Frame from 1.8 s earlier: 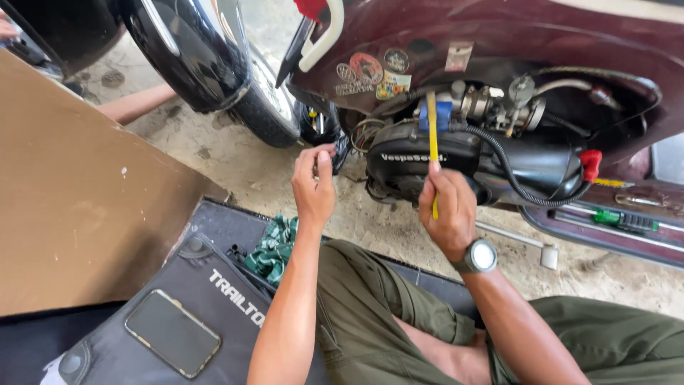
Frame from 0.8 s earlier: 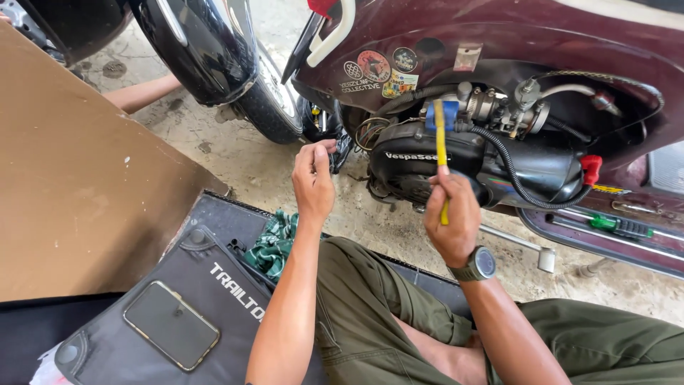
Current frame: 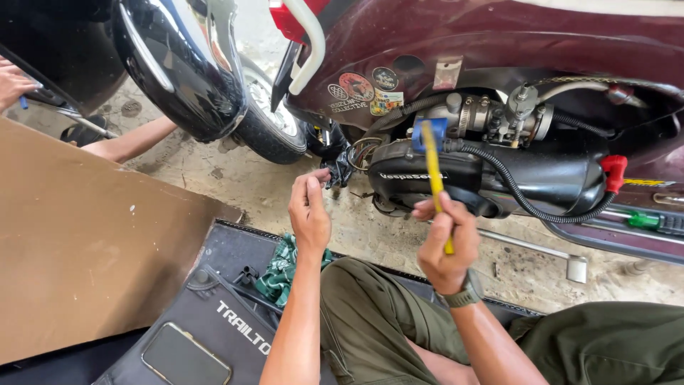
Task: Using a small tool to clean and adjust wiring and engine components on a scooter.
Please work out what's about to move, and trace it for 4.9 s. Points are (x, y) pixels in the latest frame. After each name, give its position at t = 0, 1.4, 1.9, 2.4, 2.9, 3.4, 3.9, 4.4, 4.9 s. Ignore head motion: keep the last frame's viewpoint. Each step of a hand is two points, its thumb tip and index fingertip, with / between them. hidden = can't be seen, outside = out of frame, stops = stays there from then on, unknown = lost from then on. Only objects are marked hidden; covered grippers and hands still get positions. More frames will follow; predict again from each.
small yellow-handled wire brush: (437, 185) (488, 164) (478, 152) (486, 143) (490, 145) (492, 139) (464, 142) (463, 140) (467, 149)
right hand: (446, 209)/(439, 190) (505, 178)/(492, 160) (469, 159)/(476, 140) (487, 136)/(486, 134) (495, 138)/(492, 135) (492, 128)/(491, 130) (462, 142)/(463, 137) (461, 139)/(458, 138) (470, 149)/(469, 144)

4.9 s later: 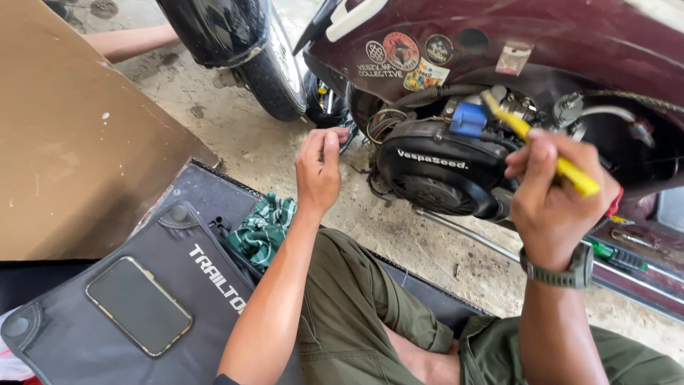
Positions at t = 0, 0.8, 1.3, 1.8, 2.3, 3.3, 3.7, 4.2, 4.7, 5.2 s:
small yellow-handled wire brush: (534, 140) (521, 154) (496, 178) (520, 137) (551, 131) (525, 156) (515, 159) (478, 166) (468, 168) (472, 156)
right hand: (537, 140)/(538, 135) (530, 150)/(526, 149) (501, 184)/(496, 176) (536, 132)/(525, 132) (582, 125)/(561, 130) (545, 153)/(531, 154) (531, 153)/(518, 155) (484, 183)/(483, 171) (469, 192)/(468, 182) (472, 181)/(472, 169)

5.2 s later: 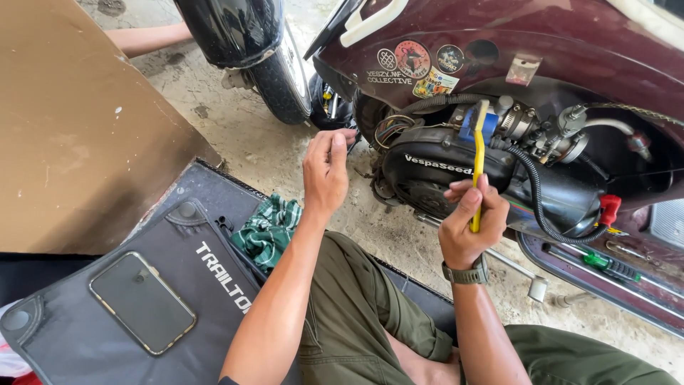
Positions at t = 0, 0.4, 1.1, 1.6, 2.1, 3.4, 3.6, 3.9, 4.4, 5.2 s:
small yellow-handled wire brush: (479, 165) (484, 166) (484, 175) (484, 176) (486, 173) (483, 181) (488, 176) (491, 174) (502, 177) (494, 176)
right hand: (479, 190)/(478, 178) (485, 193)/(484, 178) (486, 200)/(484, 186) (485, 201)/(484, 186) (486, 201)/(486, 186) (492, 197)/(489, 184) (488, 198)/(484, 187) (490, 197)/(486, 186) (498, 198)/(497, 187) (497, 197)/(493, 190)

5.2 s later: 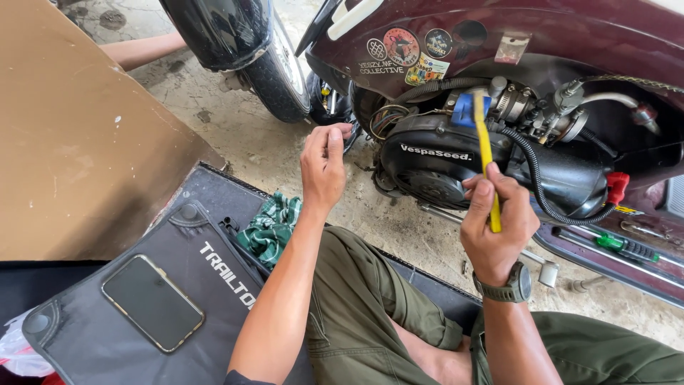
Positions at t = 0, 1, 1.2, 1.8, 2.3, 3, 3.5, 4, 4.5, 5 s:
small yellow-handled wire brush: (486, 157) (488, 154) (492, 155) (494, 152) (495, 154) (502, 156) (478, 160) (476, 162) (488, 161) (490, 160)
right hand: (490, 179)/(486, 172) (493, 171)/(488, 167) (498, 173)/(493, 168) (494, 171)/(489, 170) (487, 171)/(483, 177) (494, 172)/(490, 169) (480, 177)/(478, 173) (471, 182)/(469, 180) (483, 180)/(481, 178) (485, 179)/(483, 175)

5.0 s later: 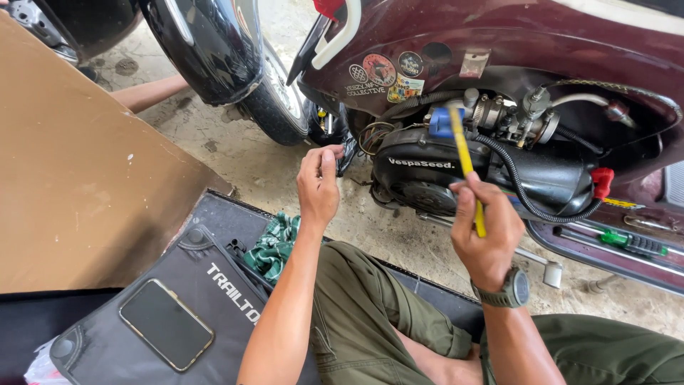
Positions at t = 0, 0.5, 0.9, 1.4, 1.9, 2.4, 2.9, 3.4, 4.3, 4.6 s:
small yellow-handled wire brush: (467, 169) (461, 166) (453, 166) (456, 164) (454, 170) (463, 170) (465, 169) (501, 209) (496, 177) (512, 180)
right hand: (463, 187)/(463, 184) (461, 184)/(460, 182) (454, 184)/(454, 180) (456, 183)/(455, 179) (453, 187)/(453, 185) (460, 186)/(460, 182) (465, 191)/(463, 184) (505, 228)/(511, 219) (491, 179)/(491, 169) (508, 179)/(503, 171)

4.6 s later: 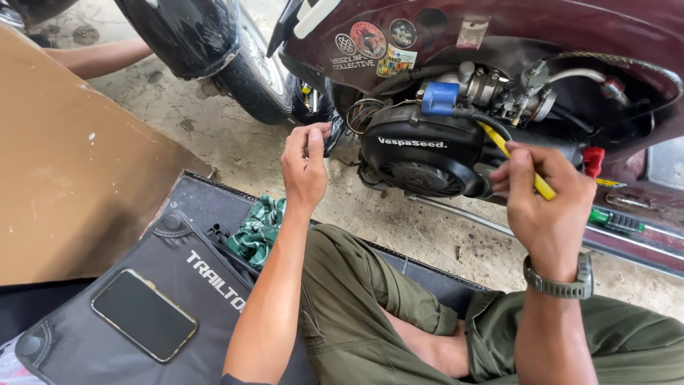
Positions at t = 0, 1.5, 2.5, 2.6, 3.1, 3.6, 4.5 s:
small yellow-handled wire brush: (513, 156) (507, 161) (502, 150) (514, 157) (510, 155) (506, 155) (491, 165)
right hand: (509, 155)/(505, 147) (516, 156)/(506, 155) (517, 144)/(501, 142) (525, 150)/(508, 149) (520, 151)/(509, 149) (514, 153)/(505, 154) (485, 167)/(497, 161)

